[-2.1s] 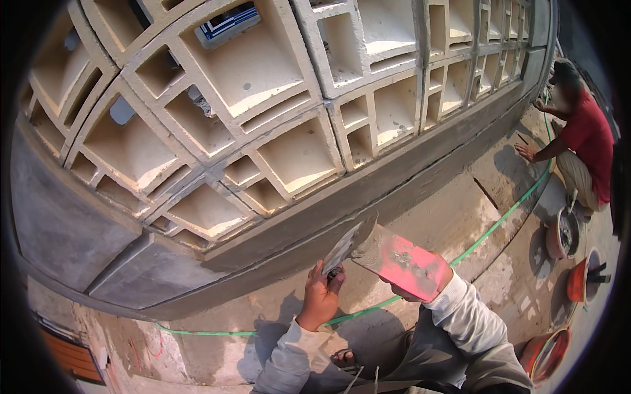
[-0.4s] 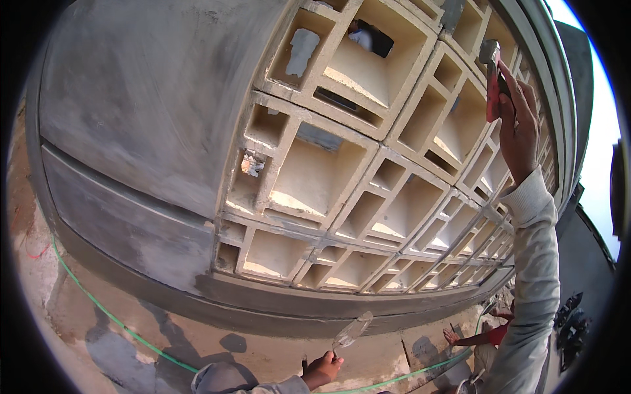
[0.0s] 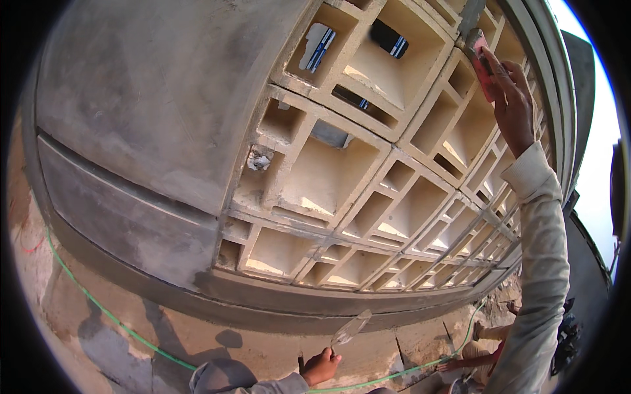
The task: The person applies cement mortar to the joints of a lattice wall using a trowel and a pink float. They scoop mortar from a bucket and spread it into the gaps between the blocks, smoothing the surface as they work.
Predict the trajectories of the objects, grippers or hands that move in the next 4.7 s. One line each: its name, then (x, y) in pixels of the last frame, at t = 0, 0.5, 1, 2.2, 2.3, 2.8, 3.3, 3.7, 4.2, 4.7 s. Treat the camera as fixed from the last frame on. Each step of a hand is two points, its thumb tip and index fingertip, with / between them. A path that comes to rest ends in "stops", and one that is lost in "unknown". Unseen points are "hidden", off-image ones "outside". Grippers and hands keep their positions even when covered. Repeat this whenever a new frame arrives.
pink plastering float: (481, 67) (478, 63) (474, 63) (492, 101) (480, 84) (467, 70) (465, 76) (494, 68) (503, 67) (498, 23)
right hand: (501, 85)/(488, 52) (497, 79)/(484, 48) (495, 82)/(477, 49) (499, 86)/(484, 76) (498, 92)/(484, 69) (481, 93)/(468, 63) (487, 102)/(468, 75) (509, 63)/(497, 42) (517, 62)/(504, 44) (488, 9)/(502, 32)

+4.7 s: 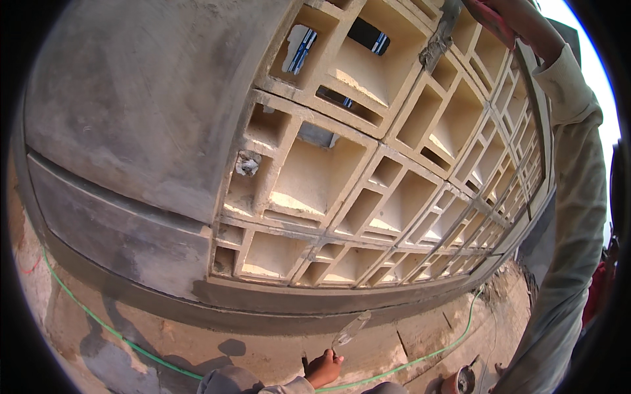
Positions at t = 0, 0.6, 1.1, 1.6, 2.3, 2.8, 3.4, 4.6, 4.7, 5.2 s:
pink plastering float: (488, 17) (469, 59) (481, 117) (459, 79) (448, 81) (455, 89) (448, 84) (460, 61) (452, 74) (473, 104)
right hand: (478, 3)/(493, 26) (474, 47)/(473, 57) (486, 101)/(466, 90) (477, 99)/(462, 74) (463, 102)/(449, 79) (480, 108)/(461, 91) (461, 74)/(452, 66) (475, 53)/(464, 41) (466, 60)/(457, 50) (481, 90)/(468, 79)

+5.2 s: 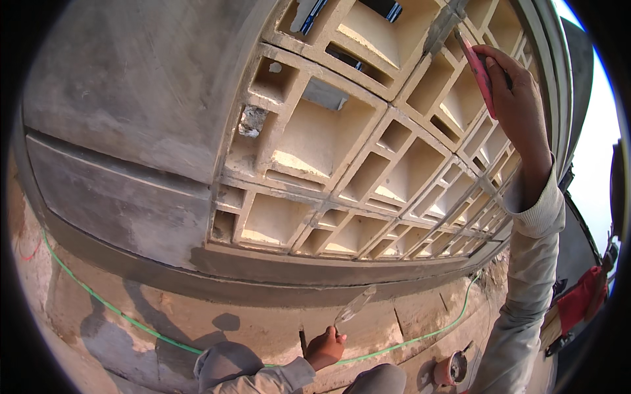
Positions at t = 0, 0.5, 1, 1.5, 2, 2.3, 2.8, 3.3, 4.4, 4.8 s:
pink plastering float: (477, 73) (467, 74) (442, 76) (472, 109) (434, 296) (392, 301) (386, 306) (376, 305) (383, 305) (383, 312)
left hand: (345, 336)/(334, 336) (344, 336)/(333, 335) (345, 335)/(334, 336) (347, 334)/(336, 335) (351, 339)/(352, 348) (359, 346)/(356, 350) (363, 344)/(359, 351) (361, 345)/(359, 352) (357, 341)/(354, 350) (358, 340)/(356, 345)
right hand: (485, 60)/(472, 49) (474, 75)/(472, 57) (451, 61)/(445, 53) (494, 109)/(473, 88) (437, 303)/(435, 291) (395, 307)/(402, 290) (385, 309)/(387, 296) (375, 309)/(375, 296) (381, 313)/(384, 297) (373, 309)/(370, 300)

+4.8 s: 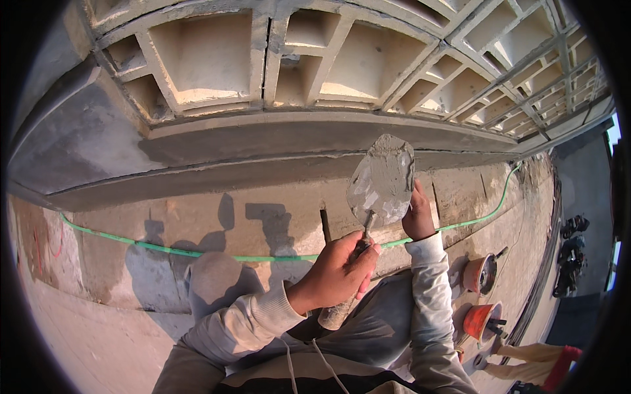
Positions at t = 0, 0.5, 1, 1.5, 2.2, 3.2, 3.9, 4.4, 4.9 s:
pink plastering float: (419, 200) (418, 221) (395, 215) (401, 217) (408, 215) (412, 214) (410, 219) (413, 226) (494, 171)
metal trowel: (377, 199) (362, 177) (338, 188) (343, 190) (344, 192) (352, 191) (348, 191) (342, 183) (370, 195)
left hand: (377, 249)/(374, 256) (362, 234)/(356, 229) (344, 234)/(338, 224) (343, 236)/(338, 226) (332, 233)/(321, 223) (337, 233)/(327, 224) (328, 230)/(321, 220) (318, 224)/(310, 215) (355, 234)/(344, 224)
right hand: (406, 192)/(402, 177) (428, 221)/(405, 215) (407, 220)/(388, 214) (415, 217)/(399, 200) (423, 211)/(404, 191) (425, 210)/(408, 190) (425, 214)/(406, 193) (427, 228)/(410, 201) (502, 185)/(508, 148)

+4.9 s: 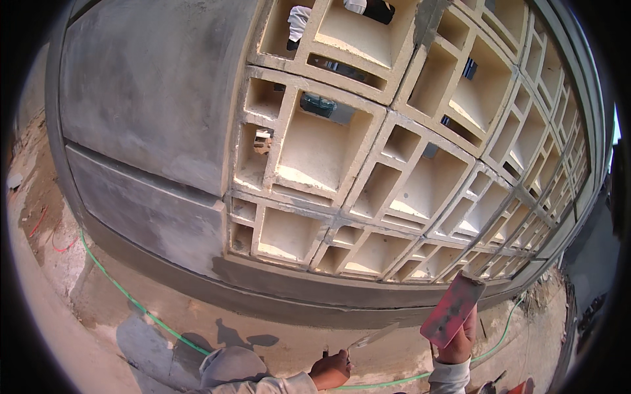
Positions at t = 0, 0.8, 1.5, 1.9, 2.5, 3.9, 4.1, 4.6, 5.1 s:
pink plastering float: (453, 309) (450, 74) (444, 71) (439, 73) (447, 59) (426, 90) (438, 96) (449, 69) (424, 80)
right hand: (457, 316)/(465, 292) (474, 89)/(450, 59) (469, 90)/(439, 62) (467, 95)/(431, 64) (473, 78)/(440, 44) (457, 117)/(419, 84) (467, 123)/(429, 91) (469, 60)/(454, 43) (433, 60)/(427, 55)

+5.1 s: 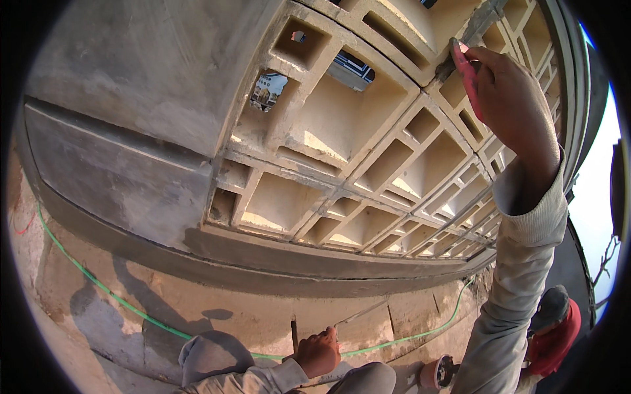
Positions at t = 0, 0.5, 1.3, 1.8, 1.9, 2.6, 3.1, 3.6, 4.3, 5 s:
pink plastering float: (465, 77) (475, 128) (461, 92) (484, 104) (487, 109) (480, 99) (510, 41) (448, 121) (476, 89) (488, 92)
right hand: (485, 66)/(473, 56) (492, 114)/(467, 99) (478, 122)/(462, 86) (499, 130)/(486, 99) (499, 124)/(493, 94) (502, 93)/(491, 76) (519, 23)/(505, 16) (475, 100)/(455, 92) (495, 108)/(482, 77) (504, 118)/(491, 89)

